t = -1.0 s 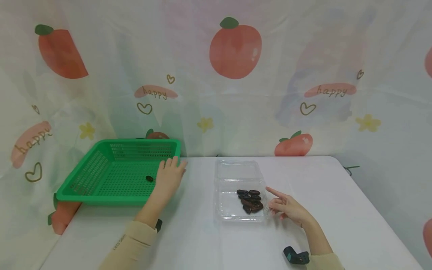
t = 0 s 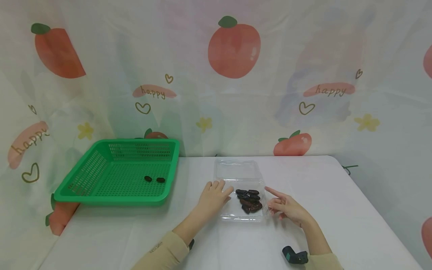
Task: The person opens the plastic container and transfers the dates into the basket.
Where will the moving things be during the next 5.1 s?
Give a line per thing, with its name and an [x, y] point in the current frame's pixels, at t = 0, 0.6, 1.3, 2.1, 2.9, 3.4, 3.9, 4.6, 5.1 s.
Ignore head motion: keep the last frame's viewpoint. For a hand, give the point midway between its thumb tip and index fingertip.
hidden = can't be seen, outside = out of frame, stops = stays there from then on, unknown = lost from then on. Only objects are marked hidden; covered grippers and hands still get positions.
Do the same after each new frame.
small dark brown date: [246, 209] [246, 209] [246, 209] [246, 209] [245, 210] hidden hidden [213, 178] [190, 168]
left hand: [238, 193] [251, 201] [252, 206] [252, 210] [251, 208] [253, 201] [245, 190] [214, 178] [193, 170]

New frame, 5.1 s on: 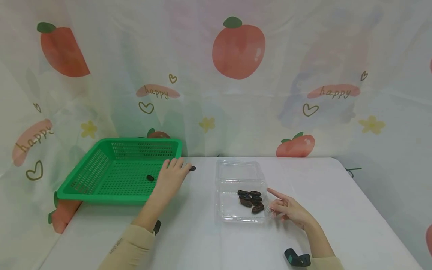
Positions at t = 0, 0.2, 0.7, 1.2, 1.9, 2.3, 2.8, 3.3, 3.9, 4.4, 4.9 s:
small dark brown date: [192, 169] [180, 166] [158, 164] [141, 167] [140, 176] [136, 182] stops
left hand: [195, 170] [185, 167] [164, 166] [147, 169] [146, 174] [147, 175] [152, 169] [177, 164] [215, 177] [238, 193] [252, 200]

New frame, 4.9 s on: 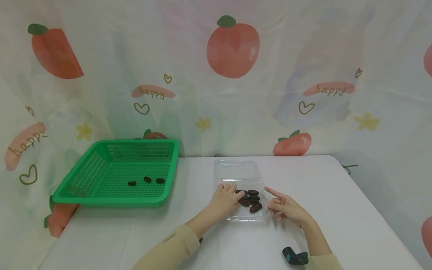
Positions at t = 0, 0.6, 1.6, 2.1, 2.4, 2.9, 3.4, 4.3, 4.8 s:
reddish-brown date: [244, 202] [244, 202] [244, 202] [243, 197] [235, 185] [210, 177] [186, 171] [151, 172] [150, 181]
left hand: [250, 199] [250, 202] [251, 201] [249, 192] [239, 185] [215, 178] [191, 172] [156, 172] [157, 177]

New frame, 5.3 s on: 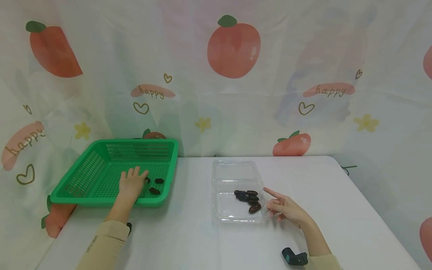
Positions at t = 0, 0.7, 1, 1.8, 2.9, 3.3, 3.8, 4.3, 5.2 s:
long blackish date: [242, 198] [242, 198] [242, 198] [242, 198] [243, 199] [244, 199] [244, 194] [238, 187] [196, 169]
left hand: [156, 176] [189, 166] [213, 174] [245, 192] [249, 199] [249, 198] [250, 194] [242, 187] [200, 172]

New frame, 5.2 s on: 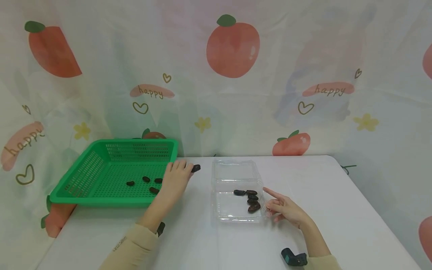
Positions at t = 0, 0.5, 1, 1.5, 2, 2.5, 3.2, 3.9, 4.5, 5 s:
long blackish date: [195, 169] [160, 165] [141, 172] [140, 177] [137, 189] stops
left hand: [200, 171] [166, 168] [148, 172] [147, 176] [147, 177] [159, 170] [202, 170] [239, 184] [244, 192] [245, 197]

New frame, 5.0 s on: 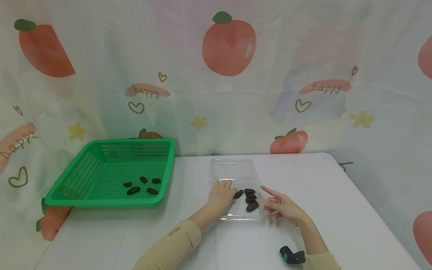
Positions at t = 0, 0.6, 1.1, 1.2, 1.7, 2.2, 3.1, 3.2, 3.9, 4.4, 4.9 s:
dark oblong date: [238, 194] [239, 194] [241, 198] [240, 198] [241, 196] [235, 183] [196, 167] [190, 165] [144, 161] [126, 165] [122, 170]
left hand: [243, 196] [244, 194] [245, 195] [245, 196] [243, 192] [236, 181] [199, 167] [194, 166] [148, 164] [131, 165] [124, 169]

